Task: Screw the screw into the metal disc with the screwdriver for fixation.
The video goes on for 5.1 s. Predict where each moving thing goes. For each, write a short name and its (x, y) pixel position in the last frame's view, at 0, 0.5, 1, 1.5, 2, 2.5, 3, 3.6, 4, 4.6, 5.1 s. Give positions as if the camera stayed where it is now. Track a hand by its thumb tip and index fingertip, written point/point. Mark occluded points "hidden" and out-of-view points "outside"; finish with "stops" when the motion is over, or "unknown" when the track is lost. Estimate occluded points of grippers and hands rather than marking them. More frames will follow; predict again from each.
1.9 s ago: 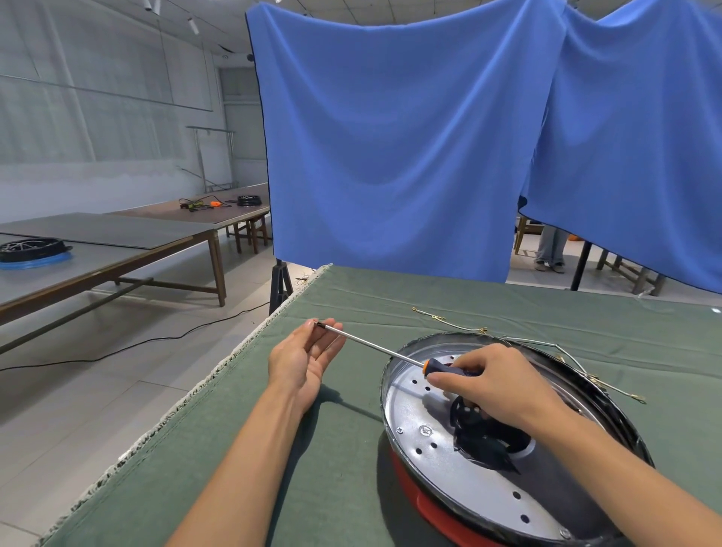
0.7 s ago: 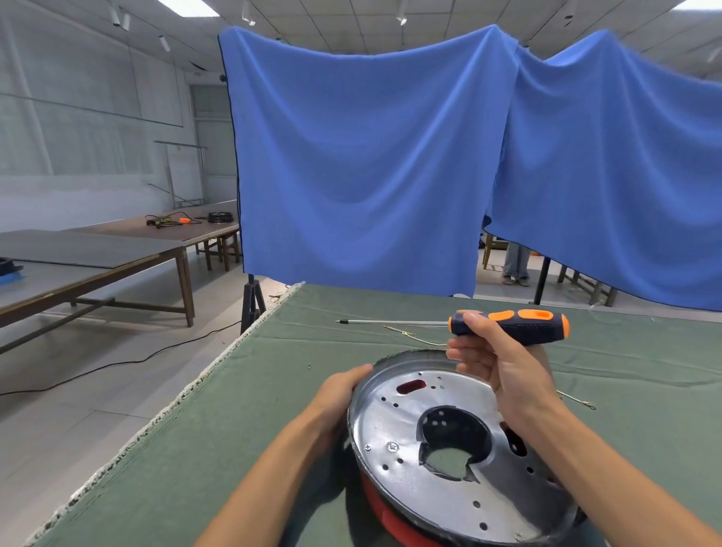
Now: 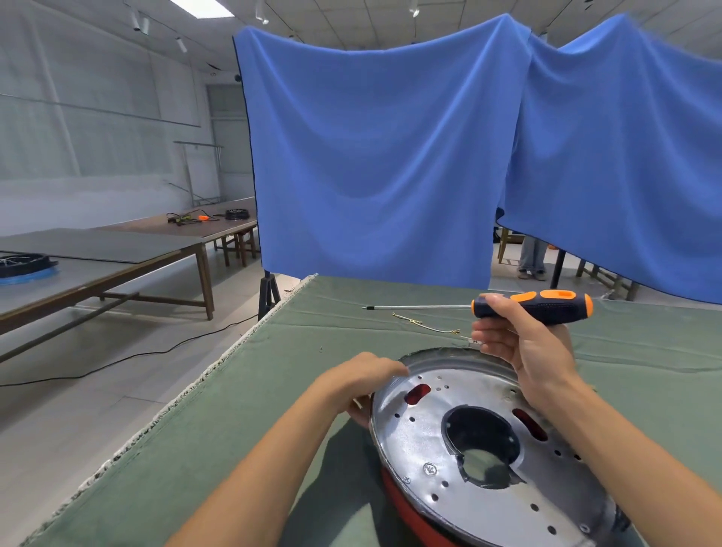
black and orange screwdriver: (483, 308) (526, 299) (481, 286) (494, 297) (508, 306) (508, 307) (520, 276) (467, 288) (409, 280) (385, 278) (390, 288)
metal disc with red housing: (491, 451) (514, 446) (493, 398) (502, 406) (510, 408) (502, 404) (467, 393) (465, 395) (466, 399) (472, 404) (468, 400)
small black screw: (369, 308) (405, 288) (387, 293) (371, 297) (375, 307) (372, 308) (389, 358) (379, 393) (375, 398) (372, 408) (375, 414)
left hand: (408, 368)/(395, 391) (439, 343)/(434, 366) (415, 367)/(413, 386) (409, 377)/(427, 390) (409, 368)/(423, 372) (408, 355)/(425, 364) (367, 343)/(404, 349) (370, 346)/(403, 352) (371, 354)/(393, 373) (364, 367)/(372, 387) (364, 357)/(361, 355)
right hand: (485, 296)/(478, 305) (530, 288)/(524, 295) (485, 274)/(478, 281) (500, 283)/(495, 291) (517, 291)/(513, 300) (519, 289)/(514, 301) (523, 246)/(534, 266) (462, 258)/(466, 284) (397, 260)/(431, 277) (352, 248)/(363, 269) (356, 278)/(387, 259)

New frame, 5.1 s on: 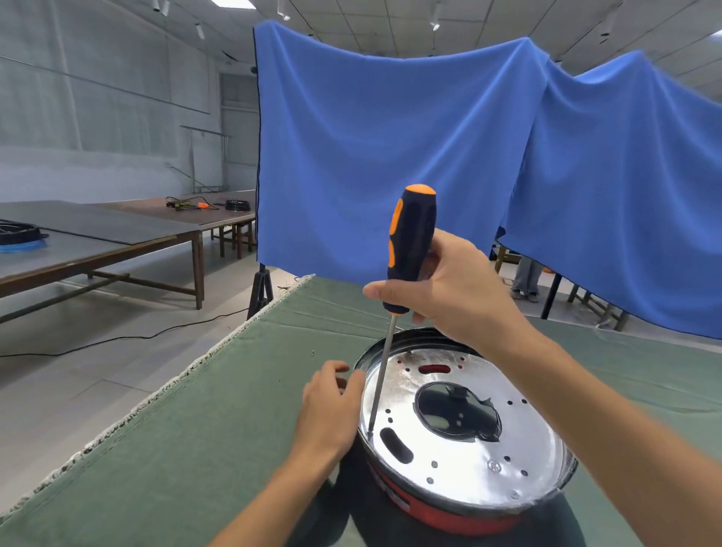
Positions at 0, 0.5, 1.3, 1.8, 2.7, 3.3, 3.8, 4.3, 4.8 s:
black and orange screwdriver: (397, 301) (380, 303) (364, 300) (371, 305) (407, 307) (435, 316) (452, 314) (445, 318) (452, 316)
metal disc with red housing: (463, 423) (465, 424) (462, 427) (462, 427) (518, 509) (532, 527) (542, 531) (539, 527) (538, 525)
small black screw: (370, 433) (369, 431) (360, 438) (353, 441) (403, 448) (413, 459) (418, 461) (421, 462) (424, 461)
left hand: (359, 367)/(356, 365) (364, 389)/(379, 372) (371, 365)/(386, 371) (381, 374)/(389, 367) (417, 427)/(427, 402) (400, 433)/(445, 401) (401, 429)/(430, 396) stops
right hand: (364, 287)/(397, 270) (365, 287)/(362, 286) (356, 275)/(349, 270) (334, 264)/(361, 272) (360, 257)/(390, 261) (387, 259)/(437, 259) (416, 258)/(460, 268) (425, 256)/(441, 264) (421, 236)/(468, 232)

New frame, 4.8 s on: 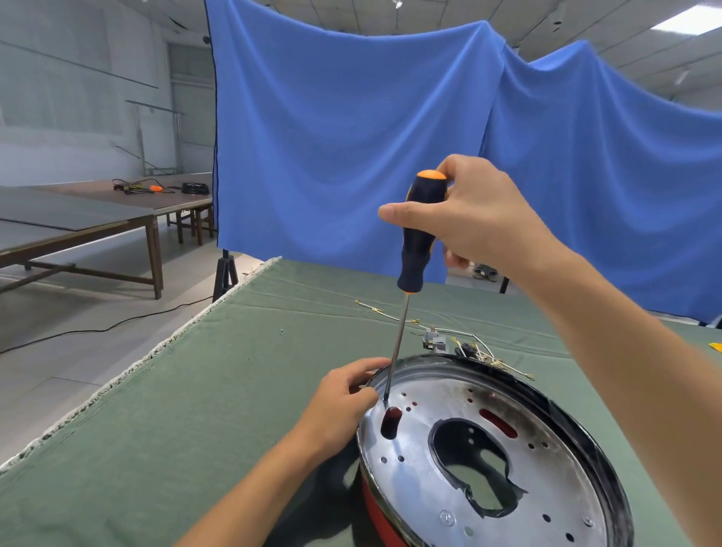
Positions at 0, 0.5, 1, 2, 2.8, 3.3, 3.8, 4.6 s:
black and orange screwdriver: (411, 282) (418, 281) (406, 286) (413, 281) (402, 277) (418, 254) (395, 330) (394, 339)
metal disc with red housing: (487, 462) (486, 460) (486, 462) (485, 463) (485, 462) (470, 448) (439, 431) (439, 431)
small black screw: (385, 404) (386, 401) (387, 405) (387, 406) (383, 405) (356, 380) stops
left hand: (370, 395)/(397, 363) (365, 397)/(399, 365) (373, 398)/(401, 366) (369, 398)/(398, 367) (370, 396)/(396, 364) (360, 387)/(385, 357) (333, 340)/(344, 353) (289, 325)/(290, 334)
right hand: (381, 207)/(424, 204) (382, 190)/(435, 200) (387, 218)/(402, 213) (407, 209)/(437, 210) (379, 247)/(398, 261) (405, 257)/(401, 253) (378, 344)/(372, 325) (383, 342)/(377, 327)

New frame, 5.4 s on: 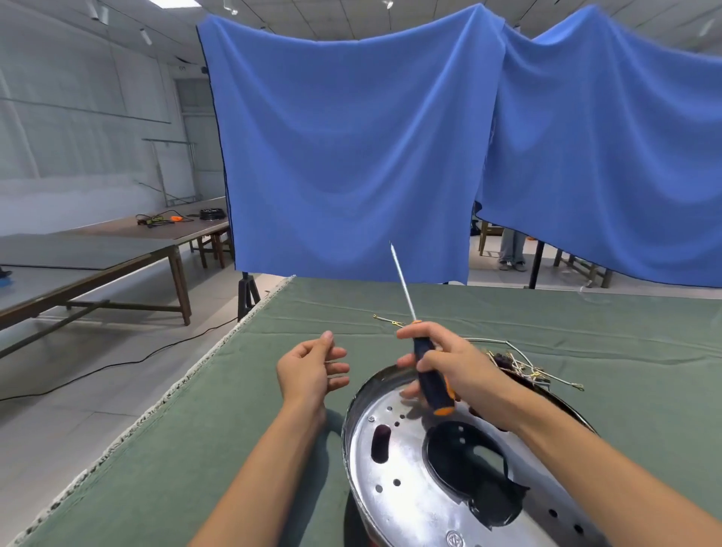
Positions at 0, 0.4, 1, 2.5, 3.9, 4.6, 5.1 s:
black and orange screwdriver: (421, 339) (395, 362) (398, 378) (389, 360) (449, 283) (444, 305) (442, 292)
metal disc with red housing: (478, 471) (478, 471) (478, 471) (478, 471) (447, 420) (432, 459) (426, 435)
small black screw: hidden (285, 322) (283, 352) (294, 332) (327, 280) (329, 307) (327, 292)
left hand: (330, 334)/(335, 346) (295, 336)/(304, 338) (274, 342)/(281, 342) (334, 336)/(357, 342) (342, 394)/(344, 384) (350, 356)/(350, 401) (339, 355)/(337, 370)
right hand: (420, 363)/(398, 342) (393, 380)/(391, 351) (405, 389)/(385, 363) (411, 362)/(397, 351) (457, 274)/(453, 274) (452, 296)/(446, 297) (452, 283)/(445, 283)

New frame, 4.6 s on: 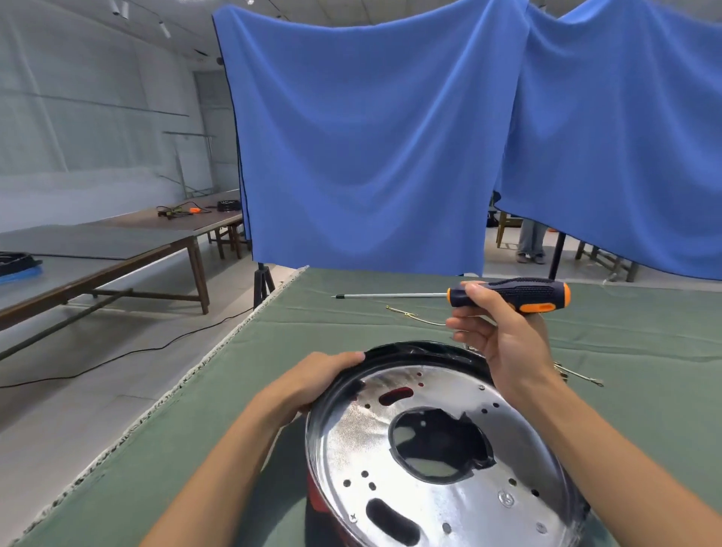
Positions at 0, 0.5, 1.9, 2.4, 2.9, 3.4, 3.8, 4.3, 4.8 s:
black and orange screwdriver: (457, 295) (455, 282) (449, 266) (429, 267) (399, 248) (348, 225) (330, 234) (347, 243) (340, 262)
metal disc with red housing: (442, 451) (435, 427) (406, 388) (410, 385) (414, 386) (430, 391) (417, 389) (415, 395) (419, 401)
small black screw: (340, 297) (337, 281) (342, 318) (324, 332) (318, 333) (323, 345) (305, 353) (312, 358) (316, 374)
left hand: (361, 346)/(361, 391) (349, 345)/(347, 359) (324, 323)/(355, 331) (317, 316)/(350, 320) (316, 314)/(343, 323) (332, 325)/(356, 348) (321, 329)/(340, 355) (323, 337)/(333, 357) (319, 354)/(318, 372)
right hand: (465, 286)/(459, 287) (465, 273)/(458, 273) (458, 242)/(455, 258) (436, 240)/(438, 262) (399, 218)/(427, 246) (325, 196)/(356, 212) (321, 225)/(316, 217) (317, 220)/(346, 224) (317, 242)/(348, 241)

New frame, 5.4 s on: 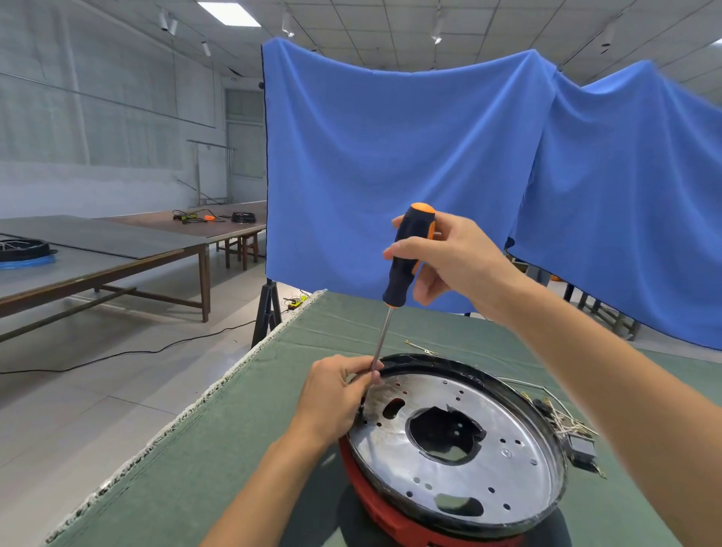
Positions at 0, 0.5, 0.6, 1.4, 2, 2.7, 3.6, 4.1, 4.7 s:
left hand: (377, 372)/(383, 366) (373, 373)/(381, 372) (374, 374)/(382, 368) (353, 385)/(383, 371) (346, 389)/(378, 369) stops
right hand: (389, 248)/(393, 242) (382, 240)/(375, 213) (372, 239)/(391, 228) (389, 243)/(412, 250) (392, 249)/(418, 243) (389, 235)/(424, 244) (380, 245)/(415, 253) (388, 263)/(404, 257) (399, 245)/(434, 243)

